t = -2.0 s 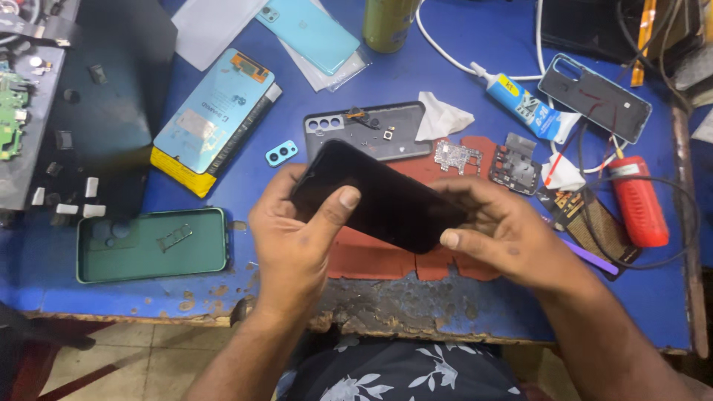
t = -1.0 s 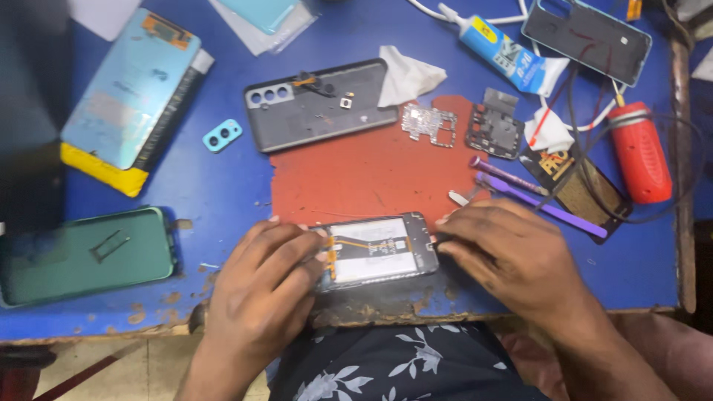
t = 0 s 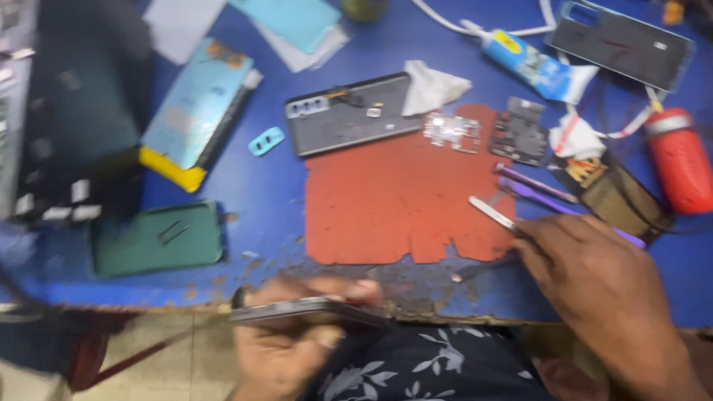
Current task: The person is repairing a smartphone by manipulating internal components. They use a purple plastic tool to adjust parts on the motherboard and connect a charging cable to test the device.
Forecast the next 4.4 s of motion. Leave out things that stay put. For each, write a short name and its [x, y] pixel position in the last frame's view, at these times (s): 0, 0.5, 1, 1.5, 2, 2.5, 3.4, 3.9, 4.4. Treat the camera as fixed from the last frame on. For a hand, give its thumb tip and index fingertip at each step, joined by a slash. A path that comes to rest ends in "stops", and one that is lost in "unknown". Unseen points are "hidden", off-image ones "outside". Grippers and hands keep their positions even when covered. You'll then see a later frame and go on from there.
opened black smartphone: [306, 311] outside outside [346, 395] [353, 386] [353, 390] [359, 387] [357, 394] [356, 380]
metal tweezers: [496, 216] [562, 257] outside outside outside outside outside outside [457, 348]
left hand: [336, 328]/[328, 299] outside/[378, 394] [353, 385]/[368, 372] [351, 381]/[366, 359] [345, 376]/[371, 352] [350, 391]/[373, 355] [354, 377]/[381, 352] [359, 380]/[379, 353] [358, 378]/[374, 353]
right hand: [519, 245]/[525, 229] [564, 243]/[562, 233] outside/[431, 400] outside/[396, 400] outside outside/[378, 399] outside outside/[385, 392] [423, 372]/[416, 359]

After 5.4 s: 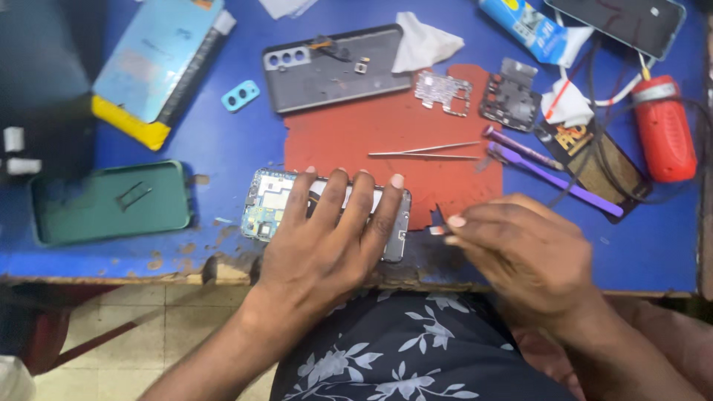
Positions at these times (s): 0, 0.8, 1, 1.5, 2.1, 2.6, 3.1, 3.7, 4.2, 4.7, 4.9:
opened black smartphone: [326, 215] [341, 213] [341, 216] [372, 208] [364, 208] [365, 205] [364, 205] [365, 218] [421, 205] [458, 216] [422, 206]
black charging cable: [563, 195] [551, 194] [551, 193] [560, 167] [560, 167] [564, 163] [551, 151] [544, 152] [575, 136] [569, 134] [584, 122]
blue phone motherboard: [271, 206] [289, 208] [289, 211] [324, 209] [326, 211] [325, 211] [324, 214] [334, 219] [386, 176] [390, 179] [371, 160]
left hand: [371, 230]/[390, 179] [387, 220]/[402, 173] [388, 223]/[402, 177] [432, 242]/[436, 171] [331, 251]/[316, 174] [334, 251]/[318, 175] [331, 254]/[314, 170] [341, 243]/[324, 176] [355, 183]/[390, 158] [395, 202]/[408, 186] [378, 187]/[391, 168]
right hand: [449, 237]/[459, 221] [432, 233]/[439, 215] [432, 231]/[439, 215] [459, 213]/[463, 199] [465, 216]/[465, 196] [462, 215]/[466, 197] [455, 223]/[465, 191] [428, 216]/[411, 191] [468, 204]/[447, 190] [478, 208]/[465, 198] [478, 194]/[465, 176]

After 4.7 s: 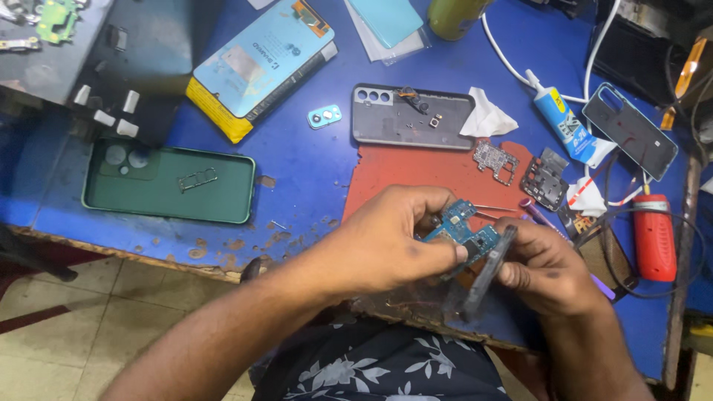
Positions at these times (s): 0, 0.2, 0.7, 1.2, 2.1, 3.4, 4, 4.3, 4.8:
opened black smartphone: [486, 273] [470, 259] [438, 271] [449, 286] [434, 258] stops
black charging cable: [596, 228] [611, 222] [603, 222] [588, 217] [587, 233] stops
blue phone motherboard: [461, 232] [450, 212] [430, 232] [433, 255] [421, 218] [416, 214] stops
left hand: [466, 252]/[474, 241] [453, 237]/[465, 222] [429, 246]/[434, 230] [431, 262]/[434, 248] [424, 237]/[423, 224] [425, 235]/[420, 226] stops
right hand: [507, 271]/[493, 259] [511, 258]/[498, 240] [486, 267]/[479, 248] [503, 274]/[482, 250] [472, 258]/[471, 240] [468, 258]/[466, 237] stops

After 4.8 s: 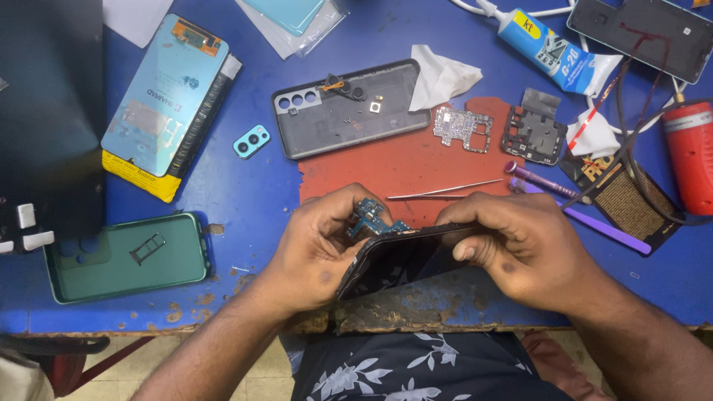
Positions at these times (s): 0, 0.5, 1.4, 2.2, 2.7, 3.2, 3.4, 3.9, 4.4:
opened black smartphone: [408, 260] [409, 266] [432, 269] [410, 273] [407, 260] stops
black charging cable: [584, 195] [585, 195] [561, 168] [578, 184] [574, 190] stops
blue phone motherboard: [373, 219] [377, 228] [393, 299] [376, 238] [373, 222] stops
left hand: [388, 243]/[382, 231] [385, 247]/[381, 234] [375, 280]/[396, 262] [385, 262]/[389, 246] [392, 247]/[384, 235] stops

